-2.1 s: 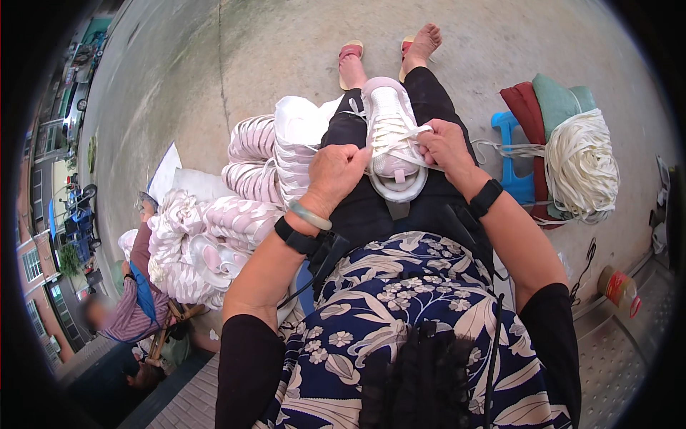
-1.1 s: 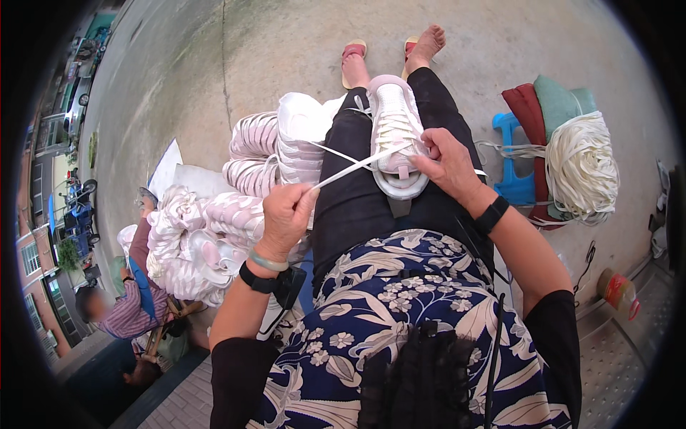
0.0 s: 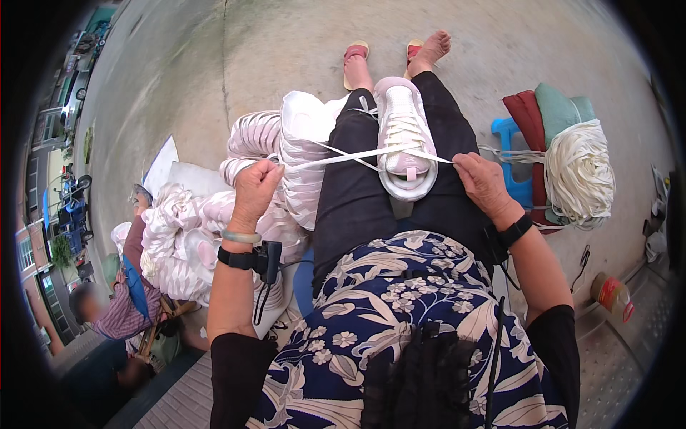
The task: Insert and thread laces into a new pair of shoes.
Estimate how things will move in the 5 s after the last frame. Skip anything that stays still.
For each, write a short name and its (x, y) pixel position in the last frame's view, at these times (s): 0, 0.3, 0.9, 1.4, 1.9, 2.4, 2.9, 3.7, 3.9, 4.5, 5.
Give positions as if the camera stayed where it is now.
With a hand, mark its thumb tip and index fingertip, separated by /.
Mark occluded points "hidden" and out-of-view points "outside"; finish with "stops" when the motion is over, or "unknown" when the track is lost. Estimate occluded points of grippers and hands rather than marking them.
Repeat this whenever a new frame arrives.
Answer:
left hand: (281, 170)/(278, 177) (285, 180)/(284, 188) (377, 149)/(373, 149) (375, 150)/(377, 145) (396, 133)/(390, 132) (381, 143)/(373, 147) (378, 134)/(373, 142) (368, 126)/(361, 132) (369, 131)/(351, 141) (322, 199)/(325, 186) (321, 186)/(318, 185)
right hand: (458, 167)/(457, 161) (449, 156)/(448, 152) (428, 144)/(432, 146) (424, 144)/(428, 146) (417, 140)/(424, 136) (426, 140)/(428, 144) (428, 110)/(435, 109) (433, 120)/(436, 119) (435, 126)/(438, 124) (442, 143)/(439, 134) (434, 151)/(430, 143)

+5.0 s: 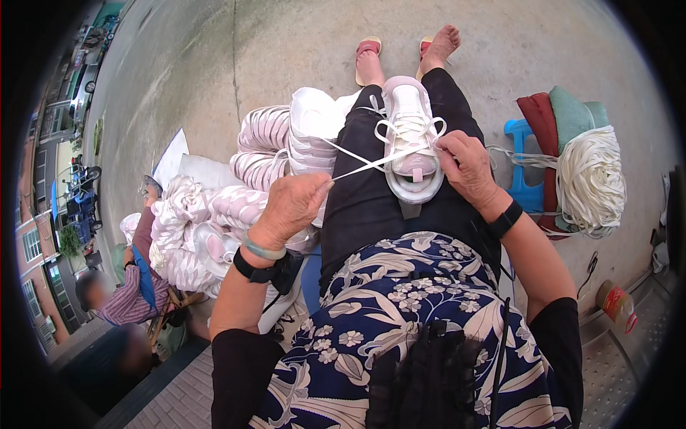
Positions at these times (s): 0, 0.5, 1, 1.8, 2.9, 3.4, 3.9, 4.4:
left hand: (330, 186)/(327, 184) (360, 228)/(362, 227) (386, 241)/(385, 238) (275, 172)/(270, 176) (372, 150)/(374, 152) (377, 147)/(379, 149) (387, 143)/(386, 152) (389, 143)/(387, 154)
right hand: (446, 153)/(442, 146) (441, 148)/(436, 139) (410, 145)/(412, 138) (528, 185)/(531, 187) (450, 145)/(447, 151) (437, 149)/(442, 157) (404, 169)/(407, 166) (407, 161)/(402, 160)

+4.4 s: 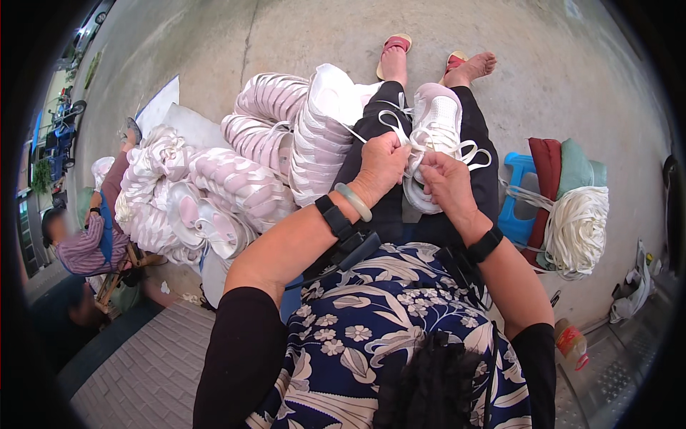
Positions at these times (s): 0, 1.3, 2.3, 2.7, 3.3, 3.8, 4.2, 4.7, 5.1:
white flat shoelace: (433, 144) (438, 156) (440, 148) (437, 152) (427, 153) (439, 152) (438, 151) (438, 158) (438, 158)
white and pink shoe upper: (338, 95) (338, 95) (338, 95) (338, 95) (338, 95) (338, 95) (335, 94) (333, 96) (283, 113)
left hand: (410, 146)/(405, 156) (405, 144)/(405, 153) (441, 173)/(443, 178) (421, 183)/(412, 183) (349, 132)/(350, 137) (296, 107)/(296, 111) (314, 104)/(302, 109) (300, 103)/(294, 103) (249, 145)/(245, 145)
right hand: (424, 169)/(419, 167) (479, 219)/(478, 228) (452, 164)/(453, 174) (459, 160)/(456, 169) (458, 161)/(459, 164) (470, 165)/(466, 161) (482, 176)/(482, 174) (476, 190)/(480, 188) (491, 205)/(493, 207)

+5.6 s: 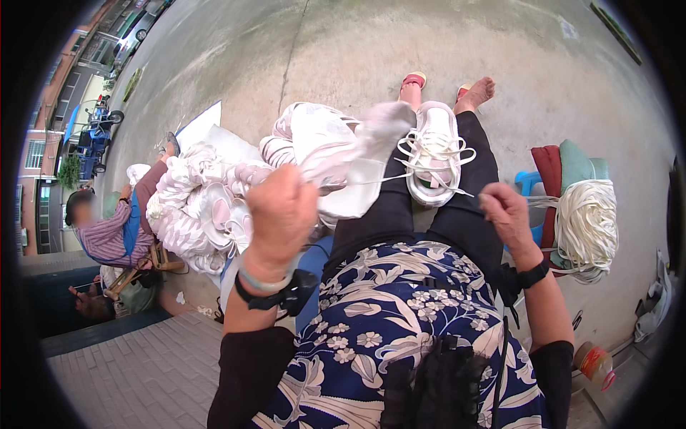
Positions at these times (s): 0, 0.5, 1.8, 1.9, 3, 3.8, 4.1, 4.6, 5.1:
white and pink shoe upper: (434, 153) (440, 172) hidden hidden hidden hidden hidden hidden hidden
white and pink shoe upper: (348, 150) (401, 145) (439, 167) (440, 167) (442, 148) (435, 173) (433, 163) (433, 157) (432, 154)
left hand: (300, 185)/(294, 195) (380, 184)/(374, 190) (399, 187)/(395, 173) (397, 187)/(396, 170) (394, 123)/(392, 149) (396, 190)/(385, 194) (399, 179)/(389, 188) (417, 176)/(399, 179) (421, 178)/(404, 181)
right hand: (484, 196)/(482, 199) (358, 203)/(359, 190) (459, 221)/(448, 190) (460, 222)/(448, 190) (465, 186)/(448, 150) (456, 223)/(447, 195) (458, 199)/(462, 170) (453, 181)/(460, 168) (451, 183)/(457, 173)

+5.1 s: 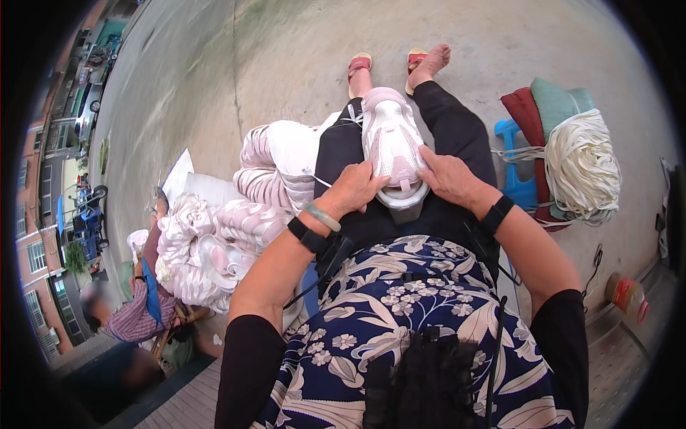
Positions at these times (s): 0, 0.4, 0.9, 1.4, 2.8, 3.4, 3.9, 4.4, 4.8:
white and pink shoe upper: (392, 147) (398, 149) (398, 146) (399, 147) (386, 130) (386, 130) (386, 130) (389, 134) (390, 135)
white flat shoelace: hidden hidden hidden (579, 154) (409, 166) (426, 141) (402, 144) (400, 131) (399, 132)
left hand: (388, 177)/(372, 183) (387, 182)/(375, 180) (390, 182)/(374, 179) (387, 189)/(370, 183) (406, 163)/(406, 164) (378, 158)/(376, 160) (401, 152)/(399, 146) (390, 138)/(384, 132) (390, 135)/(382, 134)
right hand: (420, 170)/(425, 156) (427, 178)/(434, 165) (559, 153)/(563, 161) (569, 152)/(569, 157) (419, 162)/(416, 149) (477, 121)/(481, 128) (411, 149)/(407, 143) (416, 135)/(414, 130) (414, 135)/(413, 131)

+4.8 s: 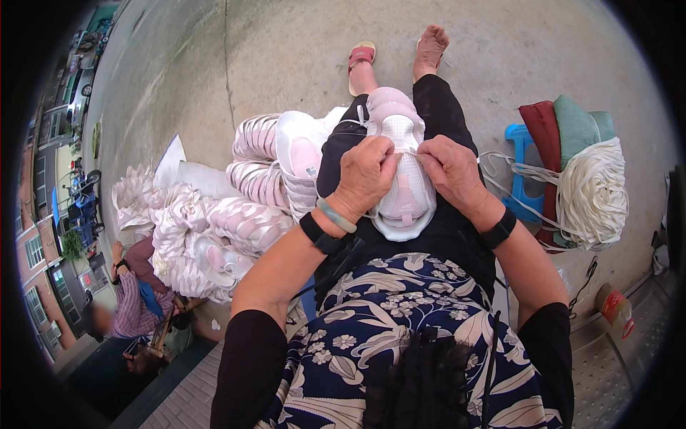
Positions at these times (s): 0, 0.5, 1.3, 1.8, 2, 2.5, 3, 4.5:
white flat shoelace: (407, 152) (405, 153) (400, 152) (402, 152) (402, 154) (385, 151) (392, 155) (400, 130)
left hand: (397, 154)/(388, 153) (397, 154)/(389, 153) (393, 158)/(389, 147) (397, 154)/(391, 150) (397, 153)/(391, 151) (310, 151)/(309, 159) (347, 172)/(347, 148) (72, 182)/(70, 172)
right hand: (424, 157)/(424, 152) (420, 155)/(420, 152) (414, 153)/(416, 148) (410, 154)/(411, 151) (408, 156)/(411, 153) (431, 157)/(426, 149) (430, 154)/(428, 149) (434, 35)/(439, 27)

